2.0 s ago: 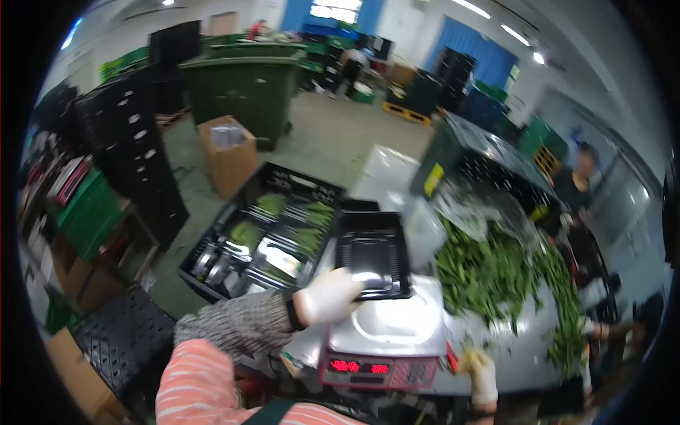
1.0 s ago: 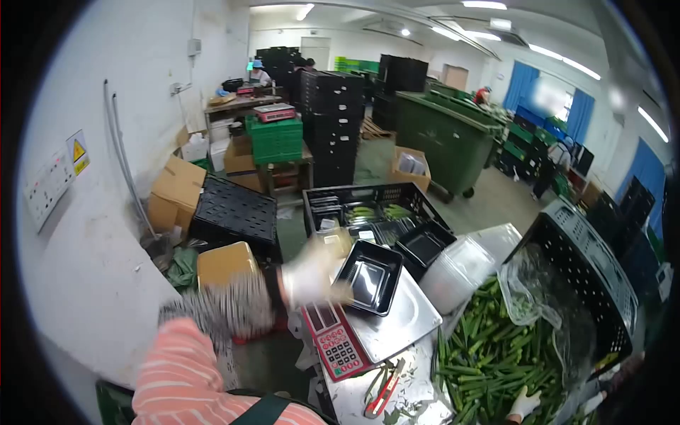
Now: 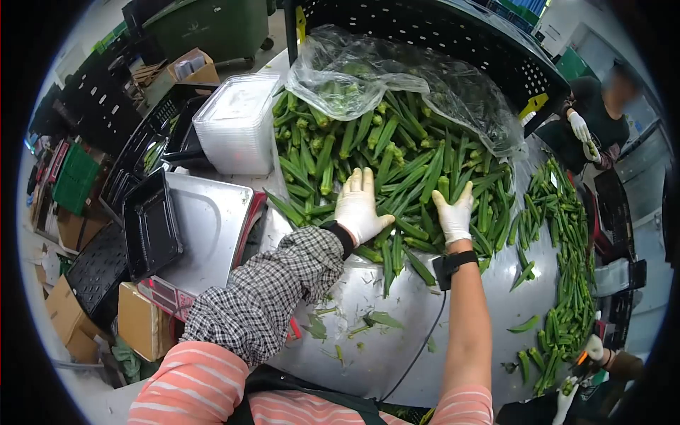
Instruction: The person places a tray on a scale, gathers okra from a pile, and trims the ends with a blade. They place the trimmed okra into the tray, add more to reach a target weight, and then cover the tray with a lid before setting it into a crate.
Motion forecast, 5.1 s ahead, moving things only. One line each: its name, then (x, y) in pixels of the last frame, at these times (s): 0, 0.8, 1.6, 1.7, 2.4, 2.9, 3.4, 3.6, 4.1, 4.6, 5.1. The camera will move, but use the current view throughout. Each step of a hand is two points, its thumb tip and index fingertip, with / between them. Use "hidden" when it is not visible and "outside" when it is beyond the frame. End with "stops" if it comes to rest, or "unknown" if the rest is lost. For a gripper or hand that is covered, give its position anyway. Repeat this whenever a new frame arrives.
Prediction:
bunch of okra pods: hidden hidden (327, 273) (310, 285) (280, 324) (286, 340) (331, 346) (353, 344) (328, 329) (332, 326) (318, 323)
left hand: (389, 216)/(361, 167) (381, 249)/(371, 211) (335, 308)/(347, 301) (322, 316)/(335, 308) (290, 342)/(300, 348) (294, 356)/(305, 360) (341, 365)/(362, 357) (362, 355)/(383, 341) (342, 349)/(355, 333) (348, 348)/(365, 325) (328, 342)/(341, 322)
right hand: (434, 191)/(472, 182) (401, 239)/(410, 215) (391, 248)/(383, 232) (407, 223)/(408, 218) (451, 326)/(451, 333) (408, 360)/(418, 343) (459, 335)/(458, 316) (393, 365)/(397, 350) (447, 273)/(449, 263) (373, 340)/(381, 329) (358, 343)/(357, 331)

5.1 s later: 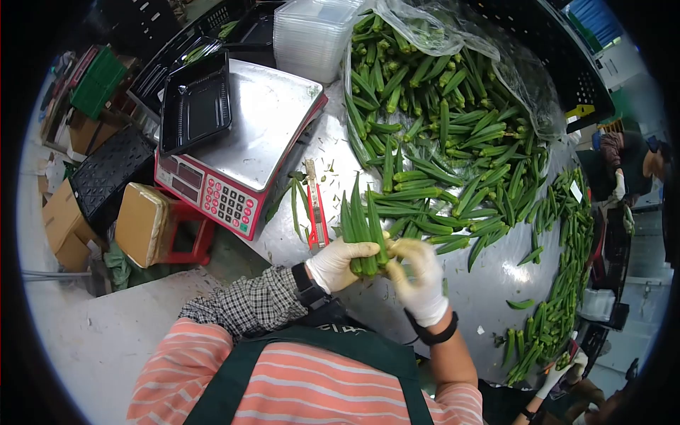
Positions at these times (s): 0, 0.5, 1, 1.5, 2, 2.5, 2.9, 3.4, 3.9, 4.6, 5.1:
bunch of okra pods: (362, 228) (354, 229) (188, 96) (214, 102) stops
bunch of okra pods: hidden hidden hidden hidden (396, 268) (330, 236) (386, 205) (370, 239) (370, 244) (176, 87) (198, 105)
left hand: (375, 246)/(386, 231) (364, 255)/(378, 235) (197, 138)/(195, 108) (205, 125)/(198, 99) (365, 292)/(369, 235) (342, 265)/(353, 250) (397, 234)/(391, 224) (390, 256)/(394, 243) (385, 255)/(398, 242) (177, 96)/(188, 88) (255, 208)/(274, 194)
right hand: (401, 255)/(406, 240) (441, 233)/(442, 220) (396, 240)/(402, 220) (400, 219)/(399, 199) (428, 278)/(421, 249) (405, 252)/(422, 245) (440, 266)/(434, 274) (388, 275)/(397, 266) (429, 250)/(433, 237) (450, 264)/(452, 258) (443, 350)/(452, 346)

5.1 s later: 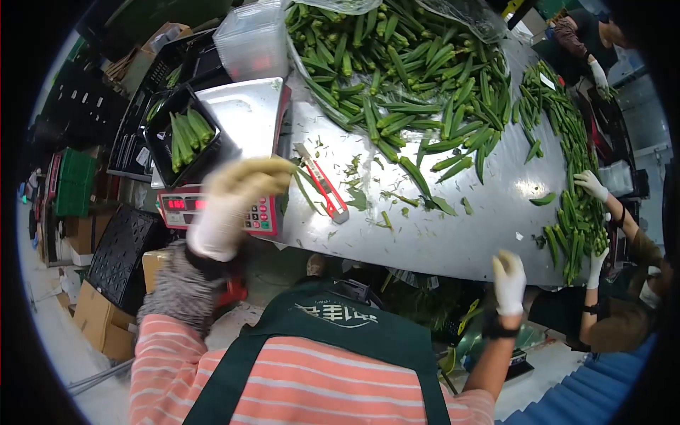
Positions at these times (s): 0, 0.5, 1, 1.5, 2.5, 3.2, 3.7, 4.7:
red utility knife: (322, 183) (322, 183) (322, 183) (322, 183) (310, 165) (370, 234) (391, 236) (332, 200)
bunch of okra pods: hidden (423, 191) (434, 190) (404, 171) (262, 196) (307, 215) (316, 226) (345, 176)
left hand: (267, 178)/(279, 163) (408, 195)/(416, 175) (435, 182)/(440, 182) (410, 162)/(415, 164) (254, 188)/(274, 177) (300, 194)/(317, 190) (304, 201)/(332, 199) (358, 176)/(361, 169)
right hand: (492, 262)/(498, 255) (447, 193)/(448, 177) (455, 183)/(453, 178) (481, 118)/(476, 117) (320, 190)/(325, 181) (352, 238)/(367, 222) (374, 243)/(387, 225) (369, 193)/(375, 183)

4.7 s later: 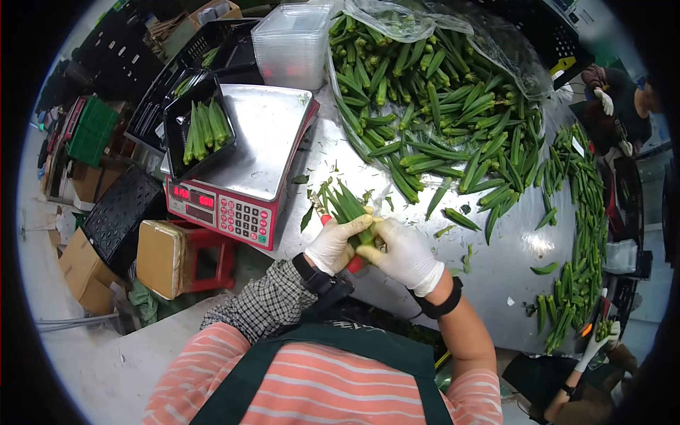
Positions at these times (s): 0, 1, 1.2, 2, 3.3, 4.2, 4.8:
bunch of okra pods: (352, 216) (397, 252) (414, 277) (434, 256) (400, 227) (421, 221) (433, 215)
left hand: (364, 219)/(370, 211) (393, 236)/(416, 246) (423, 280)/(433, 280) (451, 256)/(454, 249) (418, 221)/(420, 213) (440, 221)/(442, 210) (439, 211)/(443, 212)
right hand: (371, 239)/(380, 229) (399, 283)/(414, 266) (419, 304)/(435, 293) (518, 283)/(522, 273) (496, 173)/(498, 163) (507, 157)/(516, 152) (457, 227)/(451, 223)

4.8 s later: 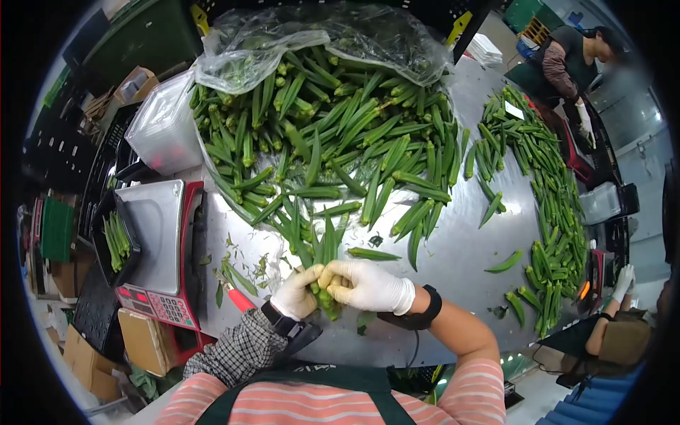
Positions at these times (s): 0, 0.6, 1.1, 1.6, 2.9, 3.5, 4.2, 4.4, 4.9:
bunch of okra pods: (324, 268) (108, 273) (111, 239) stops
pair of okra pods: hidden hidden hidden hidden (86, 286) (249, 202) hidden hidden hidden
left hand: (319, 268)/(331, 264) (102, 287)/(113, 276) (89, 246)/(89, 251) (75, 304)/(77, 296) (106, 330)/(86, 314) (120, 334)/(114, 323) (113, 321)/(106, 313) (114, 318)/(107, 310) (119, 316)/(114, 307)
right hand: (337, 284)/(331, 280) (447, 153)/(458, 145) (450, 156)/(455, 146) (414, 155)/(418, 147) (89, 301)/(95, 288) (257, 228)/(264, 206) (158, 118)/(164, 116) stops

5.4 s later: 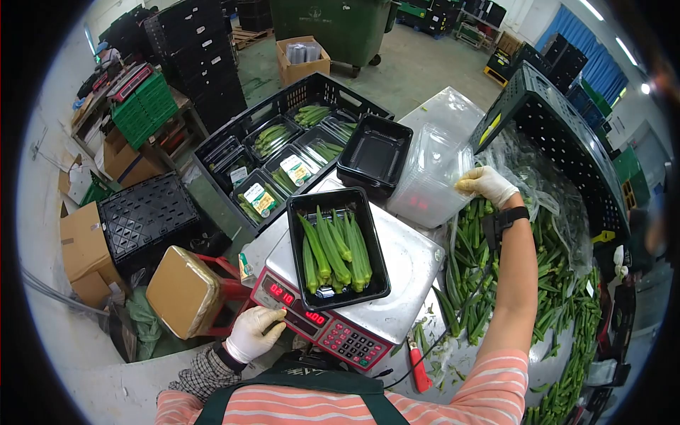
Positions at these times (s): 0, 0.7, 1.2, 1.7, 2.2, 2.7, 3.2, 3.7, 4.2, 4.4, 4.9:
black plastic tray: (338, 249) (338, 249) (338, 249) (338, 249) (338, 249) (344, 255) (343, 261) (349, 264) (338, 260) (283, 205) (241, 176)
clear plastic lid: hidden (433, 154) (436, 156) (434, 158) (319, 236) (331, 247) (331, 251) (343, 257) (323, 252) (266, 195) (242, 175)
bunch of okra pods: (335, 248) (335, 248) (335, 248) (335, 248) (335, 248) (341, 256) (346, 266) (343, 269) (336, 267) (281, 208) (241, 178)
left hand: (283, 326)/(283, 315) (288, 331)/(288, 320) (277, 335)/(277, 323) (235, 253)/(236, 222) (311, 200)/(321, 184) (302, 217)/(306, 210) (315, 213)/(338, 192) (346, 200)/(339, 209) (286, 246)/(288, 239) (228, 200)/(249, 194) (215, 163)/(214, 163)
right hand: (462, 187)/(459, 187) (454, 186)/(451, 184) (453, 178)/(457, 178) (476, 206)/(459, 216) (333, 307)/(381, 308) (375, 305)/(409, 292) (386, 305)/(420, 271) (377, 283)/(423, 272) (361, 326)/(358, 329) (312, 267)/(311, 268) (333, 234)/(338, 228)

